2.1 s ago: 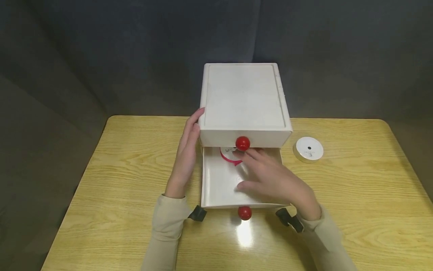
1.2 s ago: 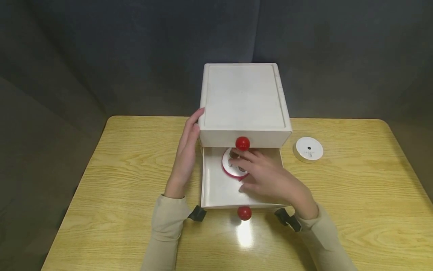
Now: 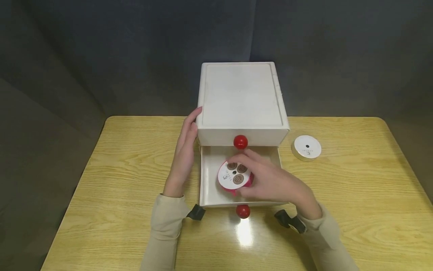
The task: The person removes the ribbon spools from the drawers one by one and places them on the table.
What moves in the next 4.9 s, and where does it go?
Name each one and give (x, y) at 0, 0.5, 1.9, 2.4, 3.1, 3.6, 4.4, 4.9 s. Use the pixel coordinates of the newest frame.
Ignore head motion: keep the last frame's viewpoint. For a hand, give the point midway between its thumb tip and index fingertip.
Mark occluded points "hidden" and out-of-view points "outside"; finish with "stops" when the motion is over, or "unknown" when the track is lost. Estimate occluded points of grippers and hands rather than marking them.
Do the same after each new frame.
pink ribbon spool: (235, 175) (248, 176) (312, 141) (324, 132) (336, 131) (340, 142) (342, 151) (340, 153)
right hand: (234, 175) (245, 178) (307, 144) (316, 135) (332, 131) (334, 141) (336, 147) (333, 152)

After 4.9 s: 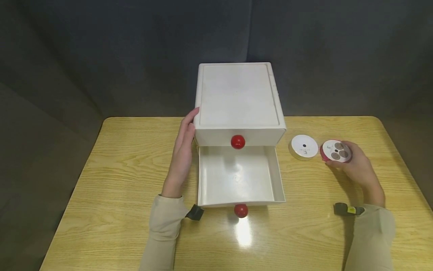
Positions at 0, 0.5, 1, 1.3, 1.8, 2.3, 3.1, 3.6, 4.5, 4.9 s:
white middle drawer with red knob: (240, 177) (240, 177) (240, 177) (240, 177) (240, 177) (240, 177) (240, 177) (240, 177) (238, 167) (238, 161)
right hand: (329, 151) (329, 151) (334, 142) (327, 138) (290, 183) (249, 216) (239, 214) (237, 210) (234, 183) (233, 172)

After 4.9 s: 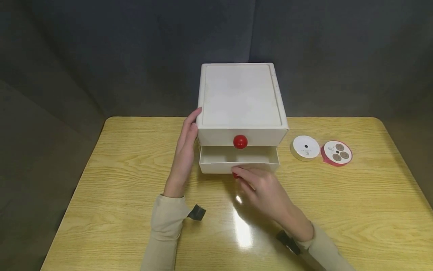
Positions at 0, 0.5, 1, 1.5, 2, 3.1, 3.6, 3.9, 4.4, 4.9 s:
white middle drawer with red knob: (239, 161) (239, 156) (238, 153) stops
right hand: (235, 172) (235, 162) (233, 156) (233, 157) (236, 173) (234, 168) (230, 167) stops

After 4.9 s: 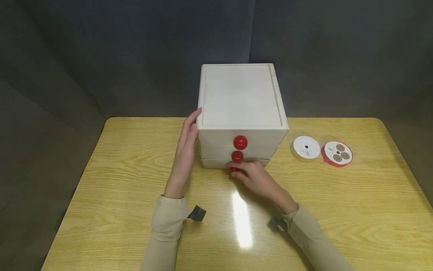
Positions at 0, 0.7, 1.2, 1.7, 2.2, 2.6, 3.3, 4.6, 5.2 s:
white bottom drawer with red knob: (234, 164) (235, 167) (236, 172) (236, 176) (236, 180) stops
right hand: (229, 169) (229, 176) (229, 185) (229, 194) (229, 203) (229, 209) (230, 212) (238, 175) (238, 176)

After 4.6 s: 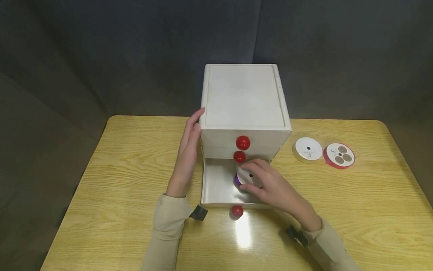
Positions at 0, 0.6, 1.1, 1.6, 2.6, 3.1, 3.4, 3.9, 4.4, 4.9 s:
stacked purple and green ribbon spools: (248, 178) (247, 178) (246, 180) (245, 180) (244, 182) (243, 181) (244, 182) (252, 184) (265, 179) (282, 170)
right hand: (240, 175) (239, 177) (239, 182) (238, 186) (238, 186) (238, 185) (239, 185) (247, 187) (259, 183) (275, 175)

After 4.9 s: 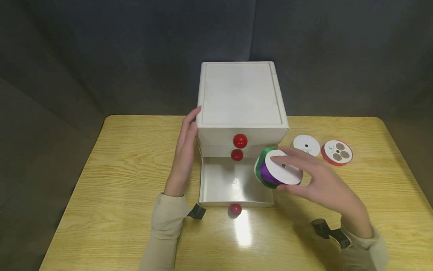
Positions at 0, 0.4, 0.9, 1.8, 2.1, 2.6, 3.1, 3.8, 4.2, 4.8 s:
stacked purple and green ribbon spools: (278, 168) (290, 162) (296, 158) (308, 150) (313, 149) (317, 149) (322, 150) (330, 151) (332, 151) (325, 159)
right hand: (273, 173) (285, 166) (290, 159) (302, 149) (305, 147) (310, 146) (314, 145) (322, 147) (324, 146) (316, 154)

